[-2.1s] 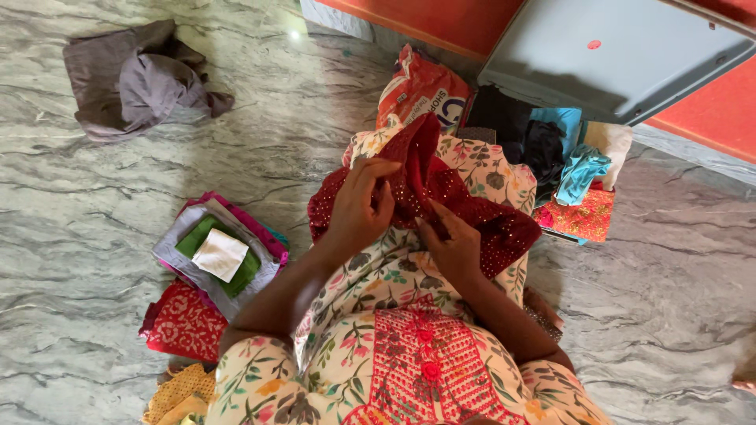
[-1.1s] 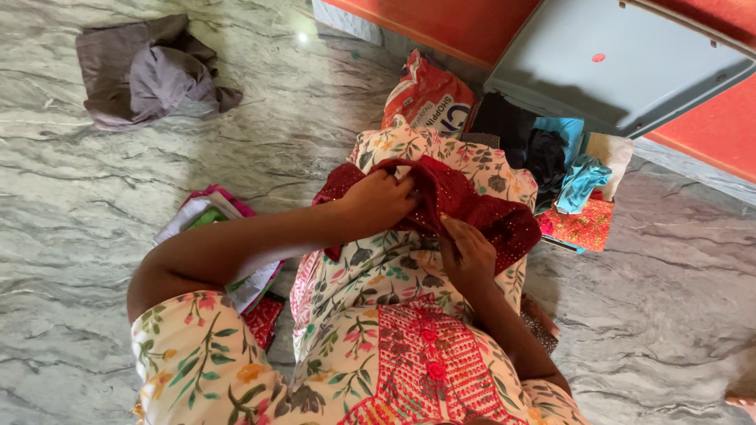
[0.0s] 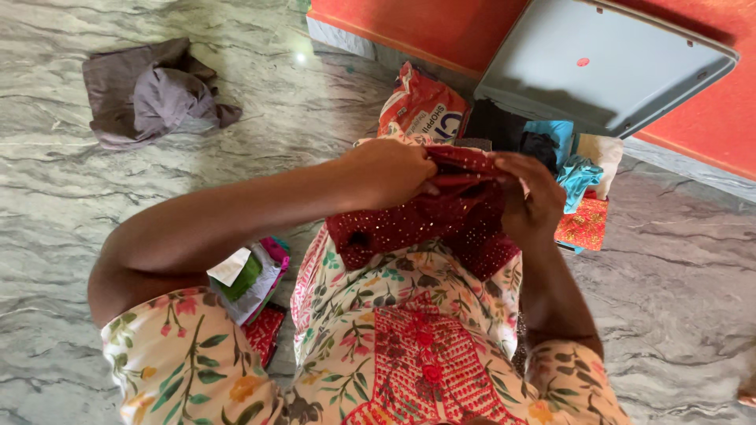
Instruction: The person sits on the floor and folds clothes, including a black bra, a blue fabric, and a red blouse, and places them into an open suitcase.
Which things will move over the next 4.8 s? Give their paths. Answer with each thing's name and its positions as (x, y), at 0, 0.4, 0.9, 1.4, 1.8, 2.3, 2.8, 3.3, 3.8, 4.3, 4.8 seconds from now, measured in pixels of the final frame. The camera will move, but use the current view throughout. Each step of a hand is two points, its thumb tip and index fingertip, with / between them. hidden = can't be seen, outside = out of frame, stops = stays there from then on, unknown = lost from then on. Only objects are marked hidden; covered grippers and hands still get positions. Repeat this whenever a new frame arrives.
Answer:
dark red sequined blouse: (431, 208) (476, 120) (470, 120) (461, 130) (457, 138) (454, 147) (446, 169) (441, 173) (438, 178) (442, 177) (443, 173)
left hand: (417, 187)/(411, 180) (431, 74)/(430, 73) (420, 61)/(422, 65) (381, 112)/(384, 108) (384, 128)/(402, 118) (372, 127)/(395, 107) (374, 155)/(382, 153) (372, 209)/(386, 193) (390, 196)/(398, 186) (392, 202)/(405, 177) (397, 219)/(409, 181)
right hand: (504, 172)/(499, 162) (564, 47)/(564, 30) (520, 43)/(521, 22) (511, 65)/(508, 51) (505, 83)/(503, 71) (508, 106)/(506, 94) (495, 133)/(483, 123) (487, 139)/(472, 129) (477, 151)/(462, 140) (470, 147)/(461, 136) (486, 144)/(482, 130)

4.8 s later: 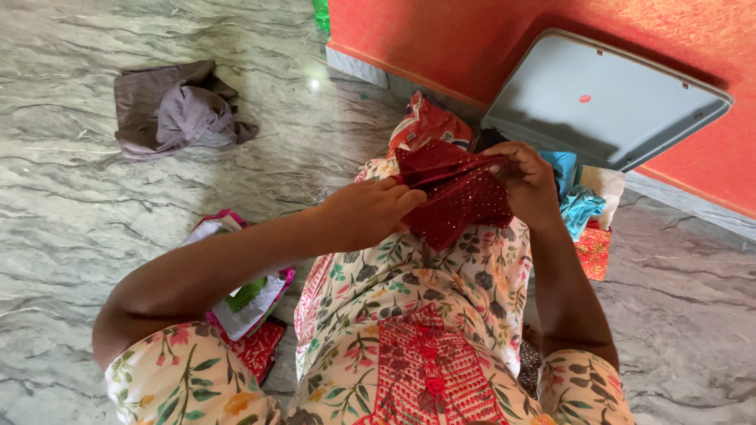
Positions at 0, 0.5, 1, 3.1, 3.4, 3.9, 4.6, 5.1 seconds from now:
dark red sequined blouse: (452, 192) (458, 192) (459, 193) (432, 132) (426, 188) (415, 190) (423, 187) (418, 193)
left hand: (407, 233)/(420, 197) (409, 215)/(414, 199) (412, 227)/(395, 210) (486, 38)/(495, 16) (419, 151)/(423, 129) (335, 216)/(337, 203) (343, 238)/(345, 223) (290, 175)/(281, 160)
right hand: (493, 168)/(490, 154) (513, 167)/(511, 154) (513, 172)/(512, 159) (498, 159)/(494, 150) (515, 201)/(510, 195) (517, 198)/(515, 191) (522, 199)/(521, 191) (538, 213)/(547, 193)

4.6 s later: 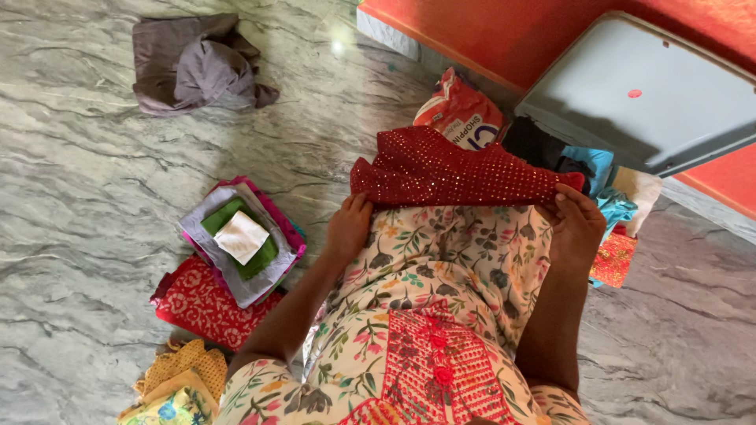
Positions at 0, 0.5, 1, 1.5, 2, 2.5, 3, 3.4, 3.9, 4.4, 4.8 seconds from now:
dark red sequined blouse: (455, 174) (453, 186) (491, 116) (455, 206) (456, 201) (444, 219) (455, 222) (451, 230) (466, 208) (465, 211) (470, 206)
left hand: (365, 218)/(368, 204) (319, 157)/(311, 140) (377, 102)/(376, 79) (399, 277)/(411, 253) (430, 284)/(446, 244) (365, 217)/(386, 177) (404, 202)/(414, 185) (369, 212)/(383, 207) (385, 214)/(386, 201) (383, 220)/(394, 200) (396, 219)/(403, 199)
right hand: (563, 197)/(562, 188) (581, 216)/(595, 196) (626, 173)/(633, 158) (535, 253)/(536, 229) (427, 276)/(441, 231) (439, 279)/(432, 259) (456, 277)/(446, 261) (454, 299)/(448, 271) (507, 223)/(502, 217) (508, 234)/(525, 223) (427, 251)/(470, 218)

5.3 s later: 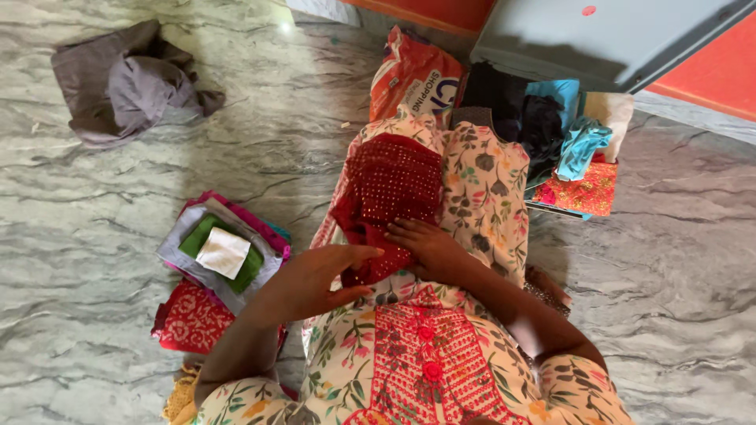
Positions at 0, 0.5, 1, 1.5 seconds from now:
dark red sequined blouse: (390, 201) (385, 190) (380, 184) (392, 191)
left hand: (369, 293)/(376, 251) (368, 229)/(351, 196) (382, 238)/(393, 195) (353, 227)/(353, 203)
right hand: (406, 270)/(388, 235) (408, 211)/(406, 212) (401, 222)/(422, 179) (370, 235)/(379, 194)

